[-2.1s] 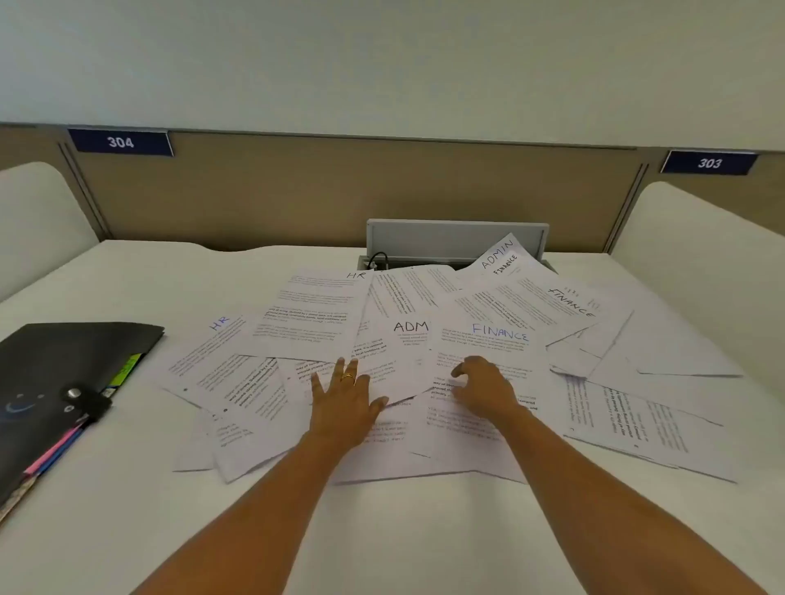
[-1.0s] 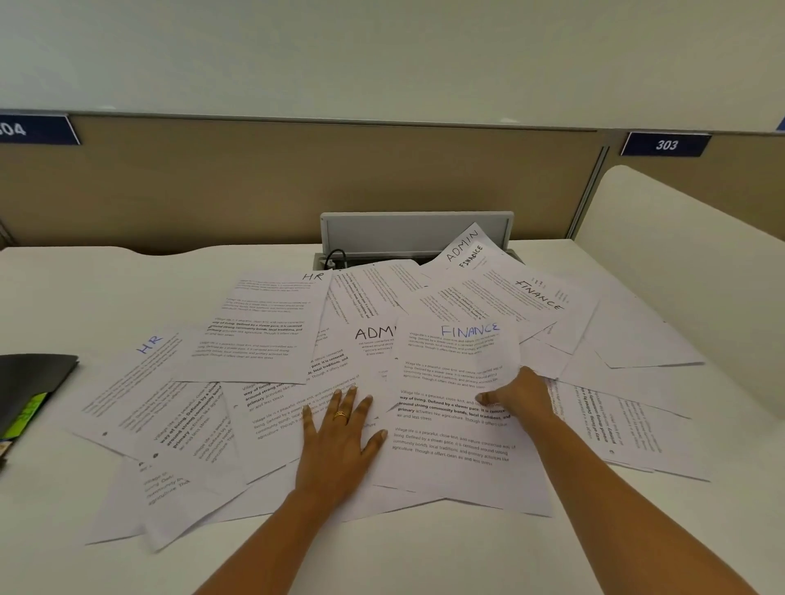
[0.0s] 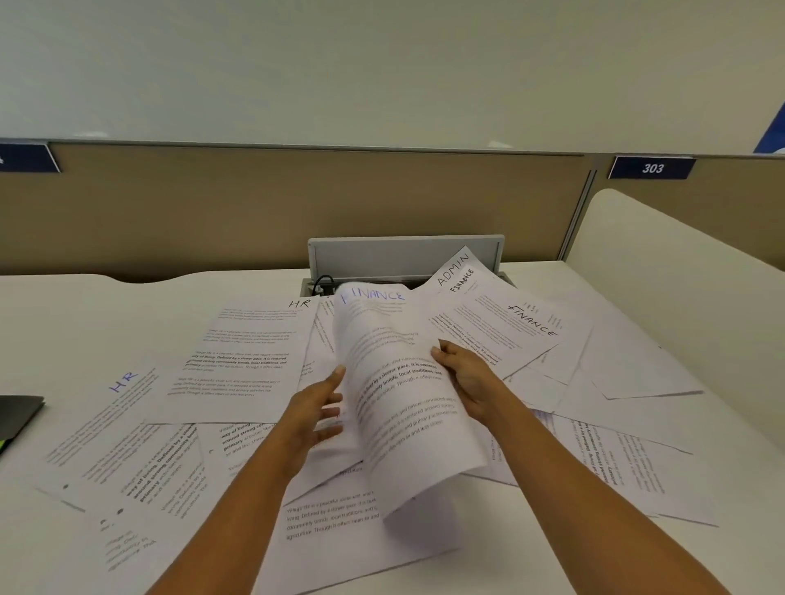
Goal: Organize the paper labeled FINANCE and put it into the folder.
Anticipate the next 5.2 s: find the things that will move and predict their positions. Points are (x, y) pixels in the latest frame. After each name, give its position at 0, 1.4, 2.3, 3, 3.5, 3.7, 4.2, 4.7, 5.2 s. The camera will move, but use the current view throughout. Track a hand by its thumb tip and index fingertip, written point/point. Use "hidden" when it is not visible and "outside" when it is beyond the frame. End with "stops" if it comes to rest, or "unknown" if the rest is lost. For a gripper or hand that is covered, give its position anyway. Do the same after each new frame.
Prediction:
sheet labeled FINANCE in blue: (405, 388) (332, 425) (336, 498) (341, 495) (341, 491) (344, 496) (317, 539) hidden hidden
sheet labeled FINANCE in large black letters: (491, 329) (392, 335) (333, 394) (337, 395) (332, 396) (333, 397) (246, 436) hidden hidden
sheet labeled FINANCE in small bold black letters: (476, 282) (476, 282) (515, 323) (516, 332) (507, 338) (437, 338) (345, 403) (335, 399) (316, 380)
left hand: (346, 368)/(346, 382) (267, 423)/(268, 410) (277, 428)/(270, 407) (281, 428)/(274, 408) (282, 430)/(271, 409) (289, 435)/(274, 411) (243, 430)/(244, 411) (238, 418)/(264, 408) (249, 448)/(251, 401)
right hand: (427, 351)/(416, 344) (418, 386)/(402, 369) (489, 368)/(500, 345) (502, 364)/(514, 350) (486, 352)/(482, 337) (417, 360)/(410, 340) (345, 375)/(360, 385) (369, 403)/(374, 385) (352, 406)/(357, 374)

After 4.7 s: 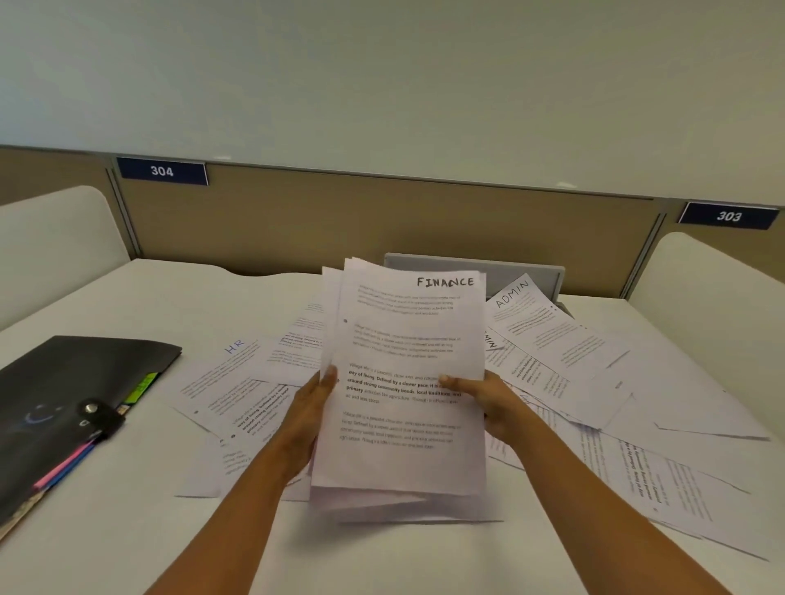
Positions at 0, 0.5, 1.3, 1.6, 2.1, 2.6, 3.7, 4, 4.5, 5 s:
sheet labeled FINANCE in small bold black letters: (405, 378) (393, 357) (384, 360) (339, 351) (238, 354) (226, 354) (223, 352) (231, 353) (230, 355) (225, 359)
black folder with smiley and colored tabs: (64, 407) (64, 407) (64, 407) (64, 407) outside outside outside stops
left hand: (338, 370)/(357, 367) (353, 384)/(351, 357) (342, 387)/(346, 378) (281, 396)/(289, 391) (45, 432)/(36, 423) (93, 458)/(115, 411) (108, 454)/(71, 435) (100, 452)/(80, 442) (108, 453)/(90, 451) (75, 450)/(79, 451)
right hand: (435, 381)/(438, 371) (425, 374)/(430, 353) (417, 386)/(411, 378) (383, 374)/(380, 367) (276, 372)/(293, 369) (270, 375)/(286, 368) (266, 374)/(283, 367) (273, 374)/(290, 368) (273, 374)/(288, 369) (274, 377)/(284, 370)

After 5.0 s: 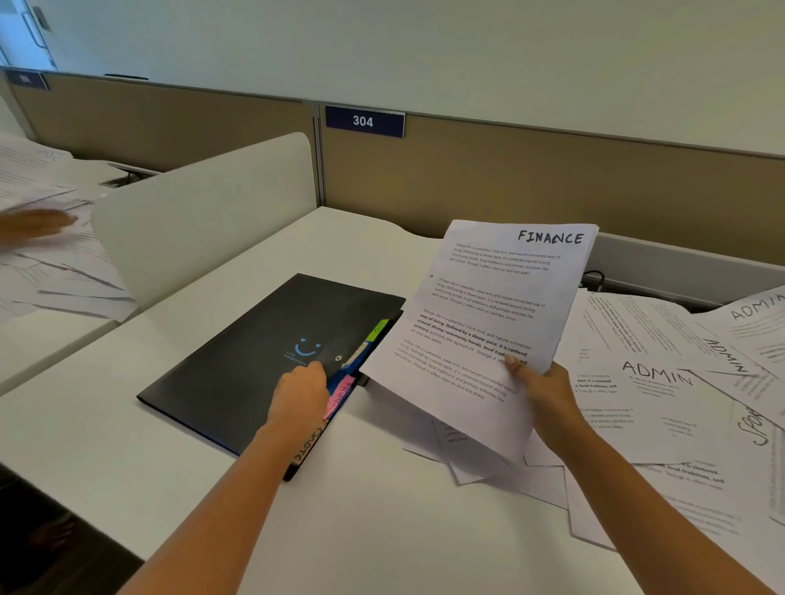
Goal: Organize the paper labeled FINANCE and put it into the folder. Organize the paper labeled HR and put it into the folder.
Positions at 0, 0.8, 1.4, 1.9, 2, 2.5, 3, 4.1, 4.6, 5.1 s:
sheet labeled FINANCE in small bold black letters: (485, 329) (411, 354) (361, 371) (353, 382) (354, 383) (334, 371) (333, 374) hidden hidden hidden
black folder with smiley and colored tabs: (270, 363) (257, 356) (258, 352) (263, 352) (264, 353) (266, 354) (266, 356) (285, 367) stops
left hand: (314, 379)/(314, 380) (300, 352)/(299, 367) (302, 336)/(298, 362) (316, 336)/(314, 352) (315, 337)/(310, 353) (309, 336)/(311, 353) (315, 340)/(313, 349) (468, 437)/(443, 391) (493, 461)/(470, 401) (491, 454)/(471, 415)
right hand: (505, 355)/(508, 349) (451, 365)/(444, 351) (395, 387)/(385, 370) (421, 389)/(413, 352) (411, 418)/(399, 378) (361, 380)/(347, 359) (349, 405)/(350, 370) (514, 426)/(517, 400) (547, 445)/(548, 421) (533, 392)/(546, 363)

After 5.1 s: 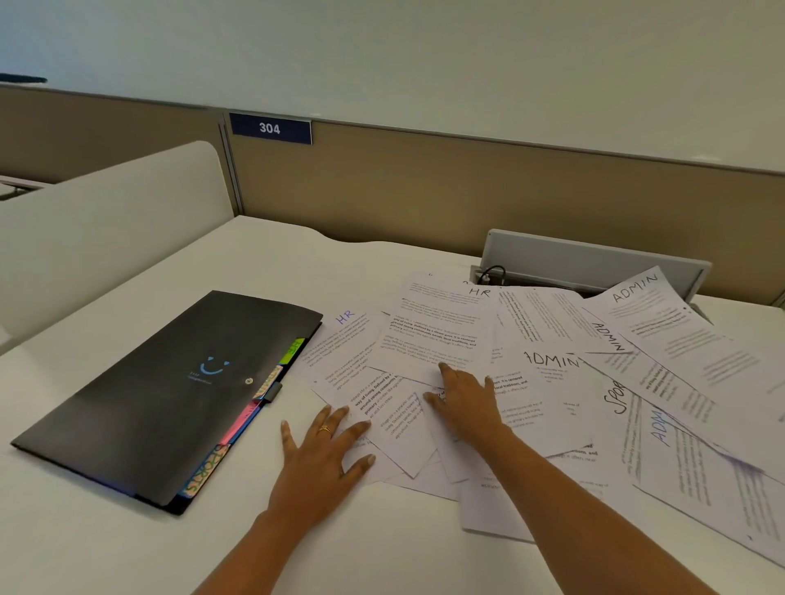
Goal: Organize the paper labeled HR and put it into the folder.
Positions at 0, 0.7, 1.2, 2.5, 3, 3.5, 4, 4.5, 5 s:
sheet labeled HR in black: (437, 329) (417, 335) (414, 395) (476, 413) (479, 409) (489, 412) (508, 422) hidden hidden
sheet labeled HR in blue: (337, 348) (337, 348) (337, 348) (336, 359) (342, 350) (369, 304) (426, 342) (461, 386) (517, 335)
left hand: (370, 455)/(367, 416) (349, 366)/(362, 374) (385, 399)/(382, 367) (378, 398)/(308, 382) (382, 405)/(341, 363) (359, 339)/(326, 284) (377, 362)/(361, 319) (415, 403)/(417, 366) (468, 377)/(462, 350)
right hand: (428, 388)/(443, 358) (459, 397)/(445, 380) (486, 404)/(497, 403) (532, 432)/(539, 414) (536, 426)/(545, 408) (559, 424)/(553, 414) (563, 410)/(543, 396) (557, 375)/(523, 389) (552, 388)/(558, 365)

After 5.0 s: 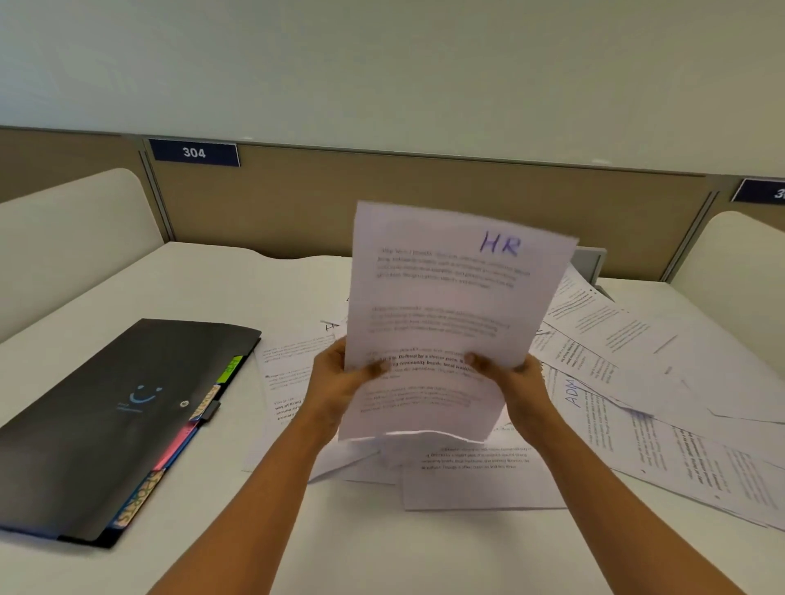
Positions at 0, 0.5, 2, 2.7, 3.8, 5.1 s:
sheet labeled HR in blue: (442, 325) (445, 340) (437, 391) hidden hidden hidden
sheet labeled HR in thin black letters: (300, 378) (300, 378) (259, 326) (397, 381) (402, 342) (266, 378)
left hand: (391, 365)/(383, 341) (393, 389)/(382, 367) (215, 330)/(176, 286) (350, 398)/(333, 366) (364, 374)/(357, 357) (250, 419)/(252, 419)
right hand: (463, 363)/(470, 344) (467, 374)/(470, 362) (466, 405)/(468, 389) (460, 361)/(438, 372) (432, 380)/(435, 363) (357, 374)/(358, 371)

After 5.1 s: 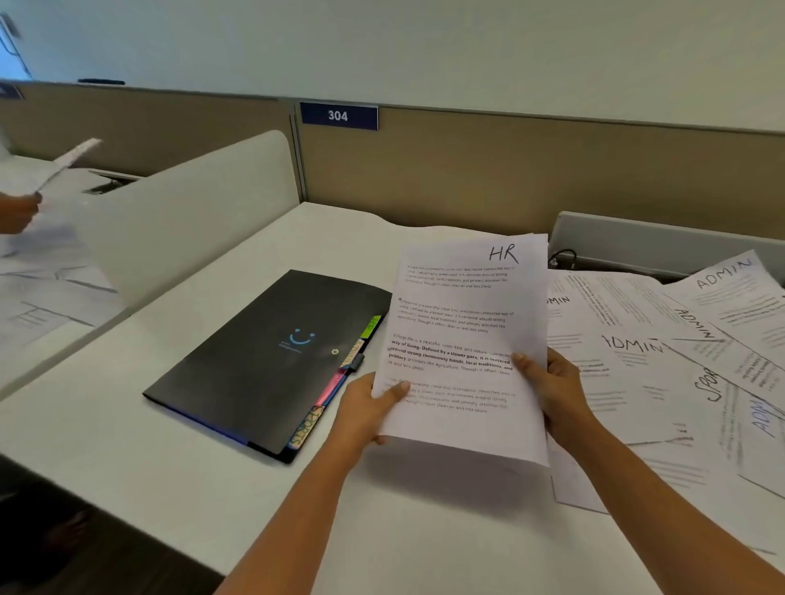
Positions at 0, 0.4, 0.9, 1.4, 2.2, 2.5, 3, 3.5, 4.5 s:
black folder with smiley and colored tabs: (270, 358) (268, 354) (264, 356) (250, 348) (255, 350) stops
sheet labeled HR in thin black letters: (464, 343) (461, 349) (447, 345) (410, 351) (361, 358) (347, 361) (343, 363) (322, 355) (326, 356)
left hand: (406, 378)/(404, 378) (320, 359)/(306, 352) (313, 359)/(312, 367) (288, 323)/(297, 334) (308, 330)/(307, 332) (306, 328)/(307, 327) (310, 329)/(310, 327) (302, 322)/(306, 314) (303, 323)/(306, 316)
right hand: (512, 353)/(511, 349) (507, 357)/(507, 352) (489, 348)/(490, 343) (456, 346)/(456, 340) (404, 367)/(411, 349) (385, 350)/(398, 332) (387, 390)/(366, 371) (345, 368)/(326, 357) (348, 344)/(359, 335)

